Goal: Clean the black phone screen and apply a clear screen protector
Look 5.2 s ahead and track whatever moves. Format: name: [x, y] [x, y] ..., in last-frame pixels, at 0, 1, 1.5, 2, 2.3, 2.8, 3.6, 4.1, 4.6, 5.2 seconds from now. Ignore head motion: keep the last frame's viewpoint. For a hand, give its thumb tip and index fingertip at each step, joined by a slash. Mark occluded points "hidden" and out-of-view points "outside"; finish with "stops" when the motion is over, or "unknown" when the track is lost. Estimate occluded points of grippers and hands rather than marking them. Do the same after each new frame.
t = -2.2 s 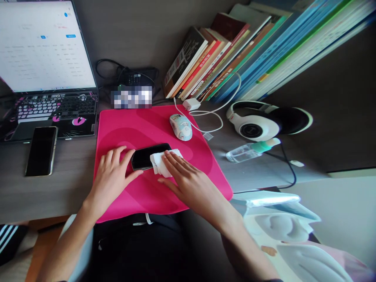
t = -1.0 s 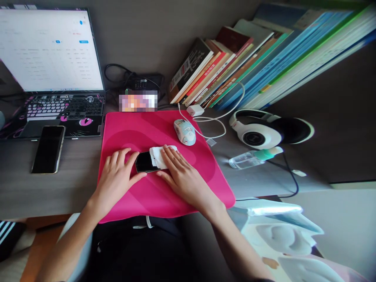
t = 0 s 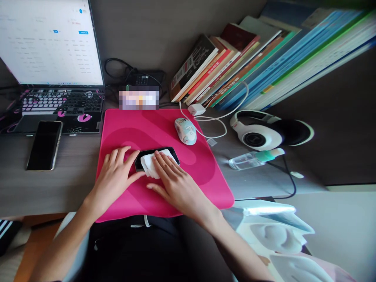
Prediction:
white cleaning wipe: [152, 164] [138, 160] [160, 167] [162, 153] [165, 158] [169, 167] [162, 155] [162, 155] [166, 163] [164, 168]
left hand: [141, 171]/[139, 152] [131, 168]/[134, 151] [139, 170]/[137, 150] stops
right hand: [148, 184]/[151, 158] [132, 187]/[131, 160] [163, 176]/[156, 164] [165, 166]/[161, 145] [170, 169]/[163, 151] [185, 176]/[169, 167] [166, 164]/[162, 148] [164, 166]/[162, 146] [168, 173]/[164, 156] [162, 184]/[164, 161]

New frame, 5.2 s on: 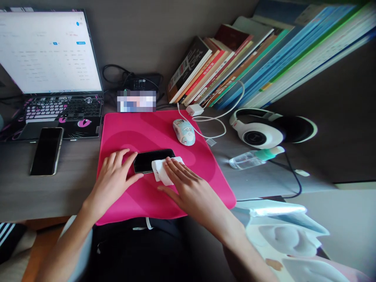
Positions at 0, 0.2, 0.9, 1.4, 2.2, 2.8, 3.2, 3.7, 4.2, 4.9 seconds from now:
white cleaning wipe: [163, 170] [159, 161] [155, 155] [151, 163] [137, 160] [153, 171] [159, 156] [167, 167] [163, 161] [161, 159]
left hand: [140, 173]/[137, 153] [141, 173]/[137, 153] [141, 173]/[138, 154] [140, 174]/[138, 153] [131, 171]/[134, 156] [136, 172]/[137, 154] [141, 173]/[137, 153] stops
right hand: [161, 186]/[162, 163] [158, 175]/[159, 153] [154, 169]/[155, 148] [149, 183]/[151, 157] [128, 183]/[130, 156] [154, 189]/[148, 166] [162, 169]/[159, 148] [179, 178]/[164, 165] [167, 171]/[162, 154] [163, 168]/[158, 157]

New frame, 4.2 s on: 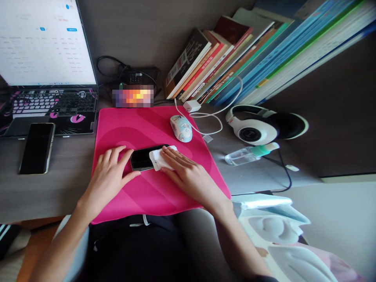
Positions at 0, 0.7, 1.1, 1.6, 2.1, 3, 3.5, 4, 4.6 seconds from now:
white cleaning wipe: [159, 158] [158, 156] [178, 160] [201, 152] stops
left hand: [137, 171]/[133, 151] [138, 171]/[134, 150] [137, 170]/[133, 150] [133, 169]/[138, 151] [132, 168]/[138, 155] stops
right hand: [164, 169]/[159, 151] [160, 166]/[155, 154] [193, 163]/[176, 158] [163, 166]/[158, 144] stops

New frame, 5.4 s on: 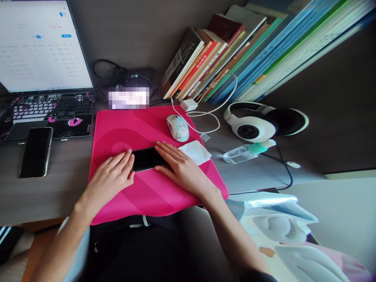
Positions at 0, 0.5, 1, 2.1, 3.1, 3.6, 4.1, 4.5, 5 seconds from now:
clear spray bottle with green top: [248, 152] [248, 152] [248, 152] [248, 152] [248, 152] [242, 170] [201, 163] [176, 159] [171, 156]
clear screen protector: hidden hidden hidden [150, 153] [118, 137] [118, 145] [116, 142] stops
left hand: [129, 170]/[134, 156] [129, 171]/[138, 157] [129, 170]/[137, 157] [129, 165]/[137, 153] [98, 146]/[98, 142] [115, 156]/[100, 130] [117, 160]/[105, 135] [110, 163]/[102, 142] [116, 161]/[101, 138]
right hand: [157, 167]/[153, 145] [156, 167]/[152, 145] [157, 165]/[154, 144] [160, 161]/[157, 137] [235, 153]/[281, 135] [243, 178]/[245, 147] unknown

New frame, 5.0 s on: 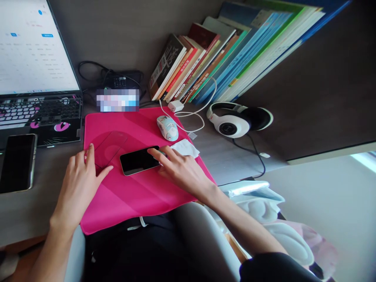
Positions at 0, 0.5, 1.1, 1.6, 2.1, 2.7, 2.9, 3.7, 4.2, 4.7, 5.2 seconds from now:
white cleaning wipe: [186, 149] [186, 149] [186, 149] [172, 155] [148, 151] [143, 158] [138, 154] [129, 164] [126, 161] [141, 167] [149, 151]
clear spray bottle with green top: [164, 157] [233, 152] [242, 159] stops
left hand: [110, 166]/[92, 144] [104, 162]/[95, 144] [128, 171]/[118, 149] [129, 175]/[122, 153] [127, 174]/[123, 154] [127, 175]/[123, 155] [127, 174]/[122, 155] [121, 175]/[120, 159] [118, 172]/[120, 153] [124, 173]/[121, 154] [128, 173]/[122, 154]
right hand: [165, 163]/[149, 150] [215, 153]/[245, 131] [199, 171]/[205, 154] [178, 164]/[168, 154] [146, 170]/[144, 147] [140, 183]/[138, 154] [133, 182]/[133, 151] [123, 201]/[122, 168] [121, 193]/[117, 168] [144, 183]/[136, 166] [147, 167]/[143, 146]

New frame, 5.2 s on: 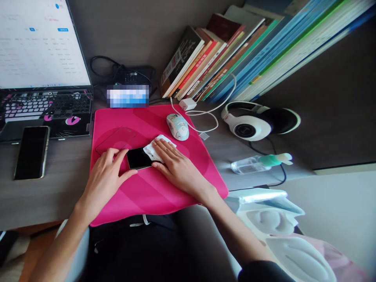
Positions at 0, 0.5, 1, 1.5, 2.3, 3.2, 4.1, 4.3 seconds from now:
white cleaning wipe: [156, 148] [162, 157] [166, 165] [190, 150] [210, 150] stops
clear screen protector: [115, 139] [115, 139] [115, 139] [115, 139] [115, 141] [132, 136] [158, 154] [157, 156]
left hand: [134, 169]/[129, 149] [135, 173]/[129, 148] [135, 170]/[128, 149] [114, 158]/[98, 140] [107, 155]/[99, 139] [107, 145]/[110, 152] [135, 171]/[132, 143] [136, 172]/[133, 139]
right hand: [153, 164]/[151, 142] [164, 171]/[156, 152] [179, 174]/[163, 167] [194, 159]/[184, 139] [180, 160]/[171, 147] [172, 169]/[179, 140] [170, 163]/[172, 141] [169, 163]/[171, 142]

